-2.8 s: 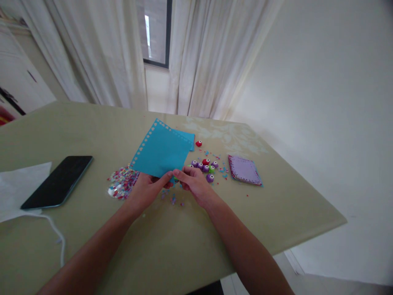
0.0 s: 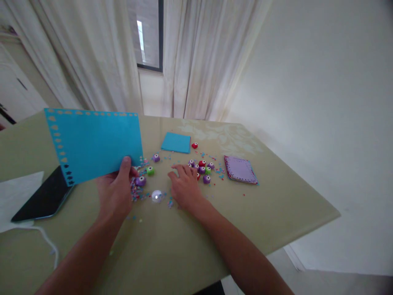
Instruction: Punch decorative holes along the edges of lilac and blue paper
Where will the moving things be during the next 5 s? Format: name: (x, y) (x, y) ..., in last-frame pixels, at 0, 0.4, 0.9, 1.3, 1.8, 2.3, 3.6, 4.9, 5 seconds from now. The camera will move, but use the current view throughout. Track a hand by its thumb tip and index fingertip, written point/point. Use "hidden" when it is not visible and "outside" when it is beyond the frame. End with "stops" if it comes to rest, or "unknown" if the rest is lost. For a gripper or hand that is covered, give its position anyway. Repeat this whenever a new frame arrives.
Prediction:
blue paper sheet with punched edges: (97, 144) (108, 143) (139, 147) (143, 148) (146, 148) (154, 151) (157, 155) (120, 144) (125, 144)
small purple craft punch: (141, 181) (149, 185) (170, 170) (173, 169) (173, 171) (176, 170) (172, 178) hidden hidden
small green craft punch: (150, 171) (150, 171) hidden hidden hidden hidden hidden (155, 180) (160, 181)
left hand: (129, 155)/(128, 166) (137, 159)/(137, 168) (159, 167)/(158, 176) (161, 169)/(159, 174) (163, 170)/(161, 174) (168, 173)/(165, 177) (172, 176)/(169, 177) (143, 158)/(141, 165) (147, 160)/(144, 167)
right hand: (171, 181)/(166, 177) (154, 188)/(149, 184) (169, 172)/(167, 168) (172, 167)/(173, 167) (172, 168)/(174, 170) (175, 165)/(176, 168) (169, 172)/(176, 178) (158, 180)/(155, 178) (162, 183)/(160, 180)

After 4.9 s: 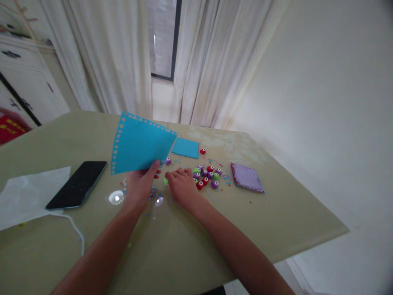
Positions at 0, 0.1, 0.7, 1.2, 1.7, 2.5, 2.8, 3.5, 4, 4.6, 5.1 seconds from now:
blue paper sheet with punched edges: (141, 146) (145, 146) (164, 153) (172, 157) (173, 158) (167, 155) (163, 153) (138, 147) (148, 147) (172, 157) (176, 160)
small green craft punch: (166, 181) (171, 183) (186, 173) (190, 174) (186, 178) (191, 170) (192, 171) hidden hidden (189, 179) (189, 179)
small purple craft punch: (168, 161) (168, 161) (168, 161) (168, 161) (168, 161) (168, 161) (168, 161) (168, 161) (176, 173) (198, 171) (201, 171)
left hand: (161, 160)/(157, 167) (164, 162)/(159, 169) (179, 173)/(173, 179) (184, 177)/(178, 180) (185, 178)/(180, 182) (182, 175)/(176, 181) (175, 171)/(169, 182) (157, 159)/(155, 169) (163, 161)/(162, 172) (181, 175)/(178, 183) (181, 179)/(177, 182)
right hand: (169, 182)/(166, 179) (173, 185)/(171, 182) (180, 177)/(187, 168) (186, 173)/(189, 172) (186, 172)/(190, 179) (192, 167)/(192, 167) (190, 173)/(192, 164) (180, 173)/(178, 165) (178, 174)/(175, 167) (189, 175)/(192, 171) (191, 173)/(193, 172)

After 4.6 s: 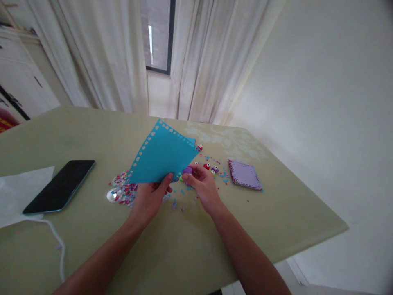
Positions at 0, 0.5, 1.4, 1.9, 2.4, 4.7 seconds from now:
blue paper sheet with punched edges: (163, 155) (168, 158) (167, 159) (161, 157) (166, 155) (193, 161)
small purple craft punch: (187, 171) (191, 172) (186, 178) (191, 173) (200, 171) hidden
left hand: (173, 174)/(170, 182) (173, 178)/(170, 182) (178, 180)/(173, 186) (174, 176)/(169, 184) (171, 176)/(164, 183) (85, 177)/(50, 178)
right hand: (181, 174)/(186, 170) (184, 172)/(186, 171) (183, 170)/(184, 179) (185, 171)/(184, 168) (192, 169)/(191, 164) (202, 164)/(203, 161)

